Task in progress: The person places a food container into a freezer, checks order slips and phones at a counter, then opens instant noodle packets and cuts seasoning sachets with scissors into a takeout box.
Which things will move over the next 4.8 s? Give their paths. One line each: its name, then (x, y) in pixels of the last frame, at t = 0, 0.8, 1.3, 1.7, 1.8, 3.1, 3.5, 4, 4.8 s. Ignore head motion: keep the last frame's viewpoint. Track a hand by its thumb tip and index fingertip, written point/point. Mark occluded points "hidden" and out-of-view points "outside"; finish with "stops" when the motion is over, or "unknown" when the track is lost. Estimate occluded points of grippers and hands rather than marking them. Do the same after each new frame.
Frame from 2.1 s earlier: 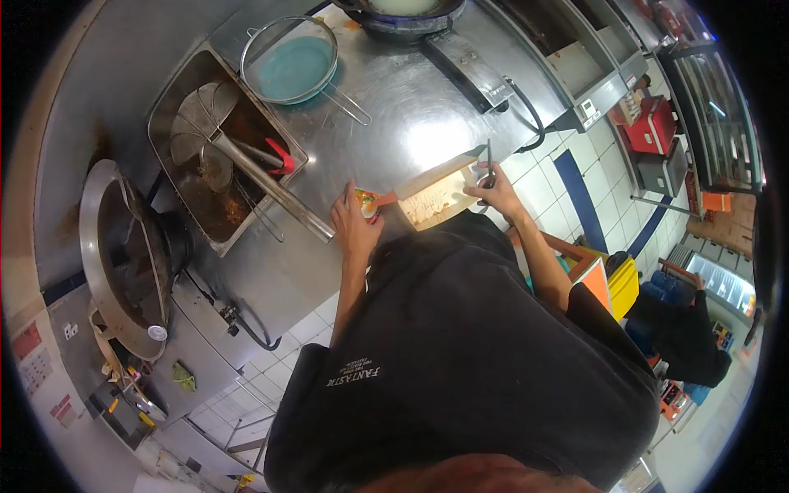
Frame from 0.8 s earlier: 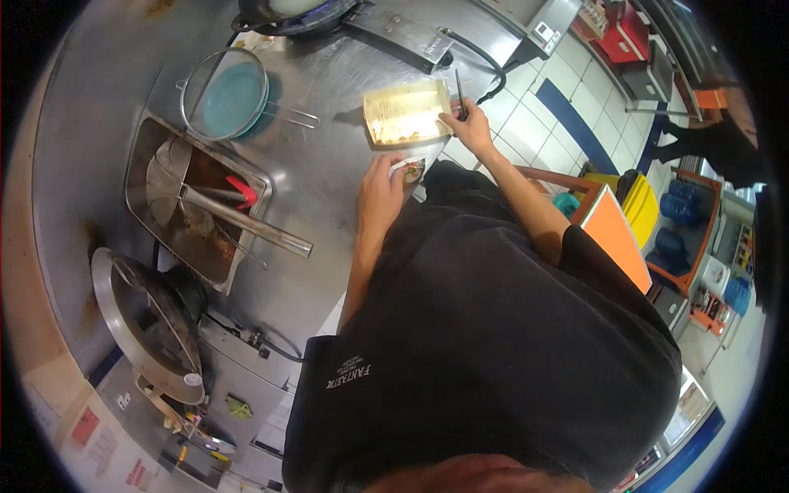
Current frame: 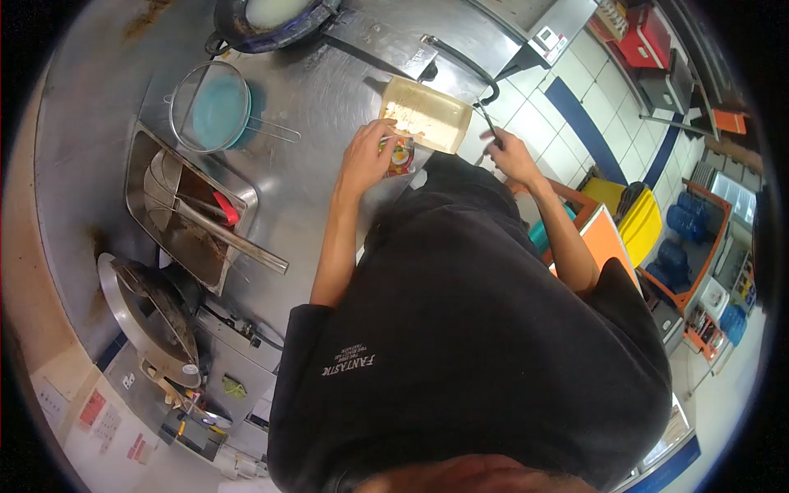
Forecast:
black-handled scissors: (492, 128) (477, 148) (455, 155) (413, 157) (411, 157) (393, 174) (392, 177) (356, 158) (348, 155)
instant noodle packet: (399, 155) (398, 159) (391, 160) (386, 171) (384, 170) (382, 185) (371, 182) (364, 196) (353, 203)
left hand: (395, 138)/(390, 134) (392, 133)/(391, 129) (380, 149)/(380, 145) (378, 164)/(376, 159) (381, 165)/(378, 160) (380, 176)/(380, 171) (339, 179)/(341, 174) (311, 211)/(312, 210) (308, 210)/(309, 210)
right hand: (487, 143)/(484, 139) (488, 161)/(472, 162) (470, 172)/(455, 155) (440, 169)/(421, 142) (436, 167)/(416, 142) (403, 181)/(394, 166) (409, 197)/(405, 165) (365, 179)/(368, 159) (368, 208)/(358, 189)

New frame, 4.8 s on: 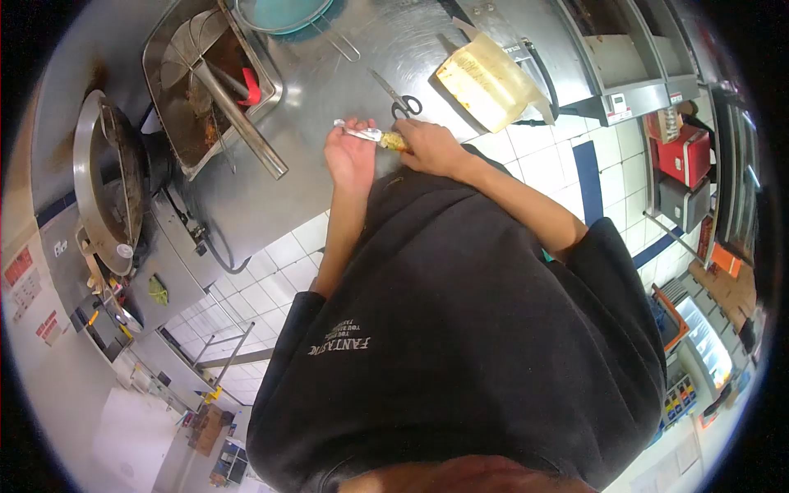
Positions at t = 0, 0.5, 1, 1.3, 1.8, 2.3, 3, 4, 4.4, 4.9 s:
instant noodle packet: (390, 141) (401, 139) (413, 145) (414, 144) (418, 138) (420, 159) (436, 169) (428, 174) stops
left hand: (339, 126)/(342, 125) (417, 157)/(381, 112) (428, 170)/(403, 119) (434, 171)/(413, 123) (432, 171)/(414, 123) (415, 172)/(421, 146) (428, 176)/(438, 161) (425, 197)/(436, 170) stops
right hand: (402, 153)/(400, 131) (412, 137)/(410, 127) (422, 148)/(415, 137) (421, 151)/(415, 143) (422, 156)/(417, 154) (420, 178)/(408, 168) (448, 191)/(435, 178) (453, 170)/(432, 170) (447, 181)/(427, 170) (443, 179)/(434, 174)

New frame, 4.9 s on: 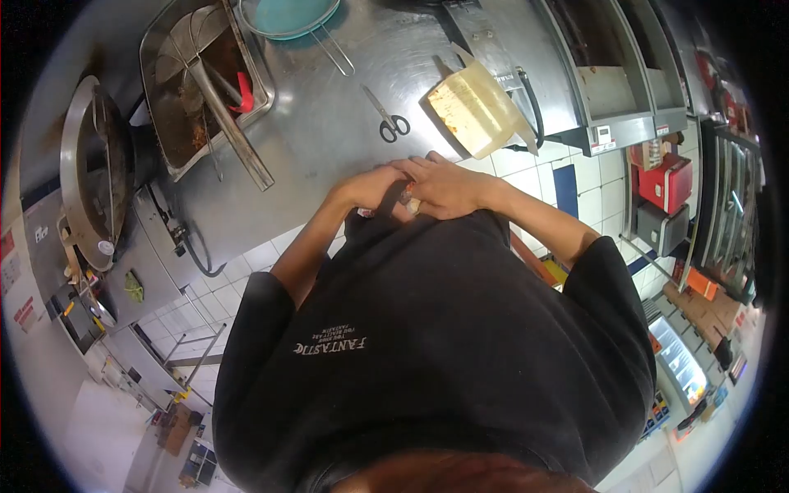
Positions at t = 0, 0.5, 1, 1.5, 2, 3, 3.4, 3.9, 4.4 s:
black-handled scissors: (387, 117) (387, 117) (387, 117) (387, 117) (387, 117) (387, 117) (384, 115) (414, 126) (462, 144)
instant noodle packet: (409, 203) (408, 199) (413, 202) (411, 204) (414, 202) (372, 163) stops
clear oil and sauce sachet: hidden hidden hidden hidden hidden (411, 131) (328, 136) (360, 103) (450, 91)
left hand: (406, 220)/(417, 191) (404, 219)/(409, 197) (409, 218)/(414, 189) (410, 223)/(414, 198) (410, 221)/(416, 196) (381, 172)/(351, 119) (344, 135)/(337, 128) (378, 105)/(366, 95) (465, 110)/(458, 87)
right hand: (425, 204)/(416, 198) (424, 199)/(418, 194) (439, 198)/(430, 195) (435, 202)/(425, 199) (439, 189)/(434, 189) (423, 126)/(420, 120) (390, 126)/(395, 123) (414, 148)/(422, 137) (462, 149)/(466, 151)

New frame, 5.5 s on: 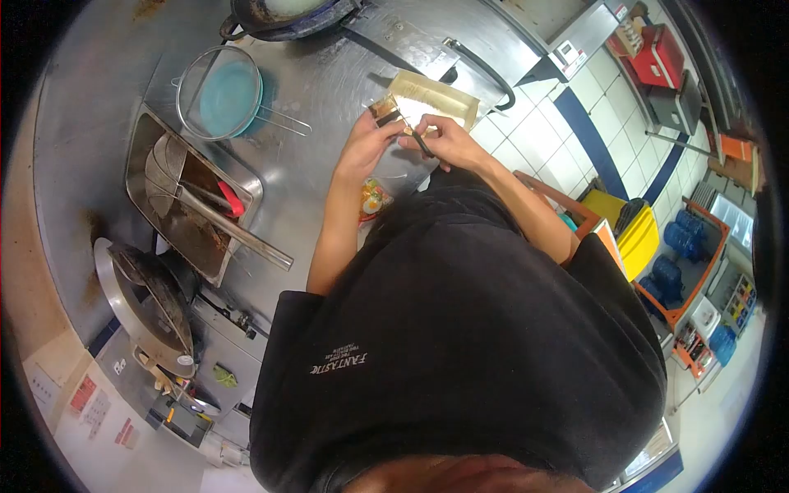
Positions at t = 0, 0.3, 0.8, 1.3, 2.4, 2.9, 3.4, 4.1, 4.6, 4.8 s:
black-handled scissors: (414, 134) (416, 136) (419, 134) (420, 121) (414, 106) (415, 106) (414, 109) (422, 104) (417, 107) (417, 108)
left hand: (404, 122)/(402, 102) (408, 126)/(406, 106) (409, 127)/(407, 103) (408, 124)/(404, 104) (385, 106)/(383, 103) (391, 105)/(387, 104) (390, 106)/(385, 102) (399, 97)/(394, 93) (394, 110)/(389, 98) (392, 116)/(391, 103)
right hand: (404, 142)/(420, 141) (405, 143)/(423, 144) (406, 139)/(425, 142) (408, 124)/(427, 125) (424, 126)/(430, 110) (423, 127)/(431, 113) (421, 129)/(426, 114) (430, 124)/(436, 106) stops

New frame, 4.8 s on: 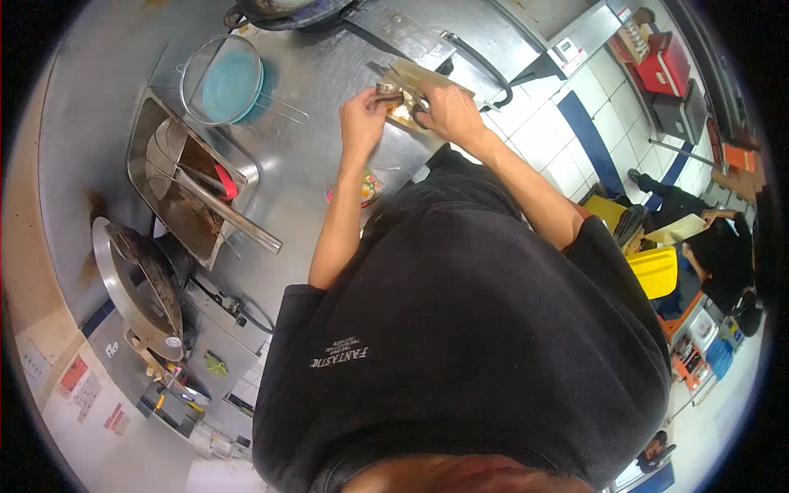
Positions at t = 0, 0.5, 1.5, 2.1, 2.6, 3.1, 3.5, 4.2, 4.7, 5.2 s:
black-handled scissors: (408, 95) (411, 96) (439, 162) (379, 148) (380, 155) (380, 162) stops
clear oil and sauce sachet: (388, 96) (391, 97) (381, 95) (349, 125) (423, 175) (621, 232) (643, 272) (642, 220) hidden hidden
yellow trash bin lid: (653, 271) (653, 271) (653, 271) (653, 271) (653, 271) (653, 271) (653, 271) (631, 253) (658, 281) (638, 260)
left hand: (385, 103)/(385, 91) (391, 103)/(387, 93) (377, 90)/(379, 83) (347, 131)/(347, 122) (403, 183)/(406, 171) (591, 196)/(591, 181) (712, 354)/(710, 360) (656, 245)/(655, 239) (678, 281)/(679, 285) unknown
right hand: (420, 114)/(427, 95) (423, 114)/(427, 94) (440, 170)/(455, 156) (384, 166)/(388, 138) (428, 189)/(428, 186) (617, 234)/(612, 232) (641, 273)/(639, 271) (643, 222)/(640, 220) (656, 235)/(654, 232) (621, 187)/(620, 188)

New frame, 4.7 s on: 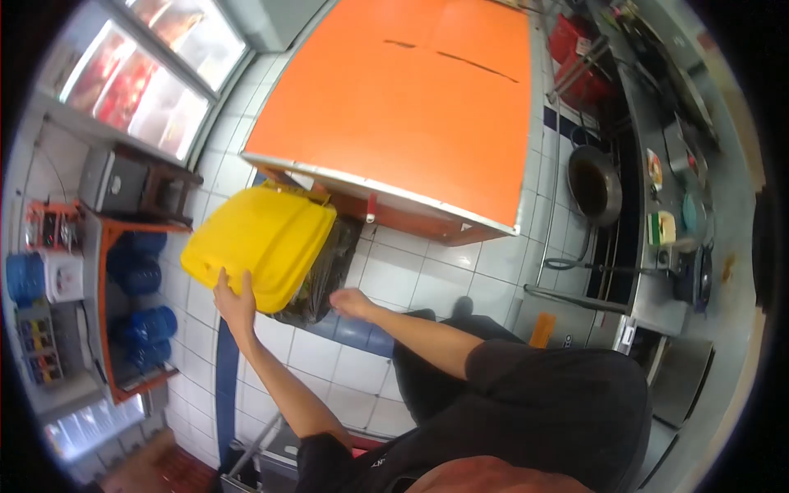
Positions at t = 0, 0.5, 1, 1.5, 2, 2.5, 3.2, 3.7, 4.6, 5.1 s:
black-handled scissors: (655, 196) (655, 196) (655, 196) (655, 196) (655, 196) hidden hidden (657, 196) (663, 211) (662, 219)
instant noodle packet: (655, 170) (655, 170) (655, 170) (659, 163) (656, 161) (658, 134) (656, 149) (659, 156) stops
silver foil seasoning sachet: hidden hidden hidden hidden hidden hidden (681, 152) (672, 145) (688, 215) (685, 223)
yellow trash bin lid: (259, 244) (306, 256) stops
right hand: (327, 302)/(330, 303) (549, 285)/(541, 285) (646, 194)/(640, 191) (663, 168)/(660, 169) (673, 143)/(675, 139) (664, 108)/(664, 108) (683, 154)/(680, 155) (670, 174)/(670, 180) (685, 199)/(679, 205) (683, 215)/(680, 215)

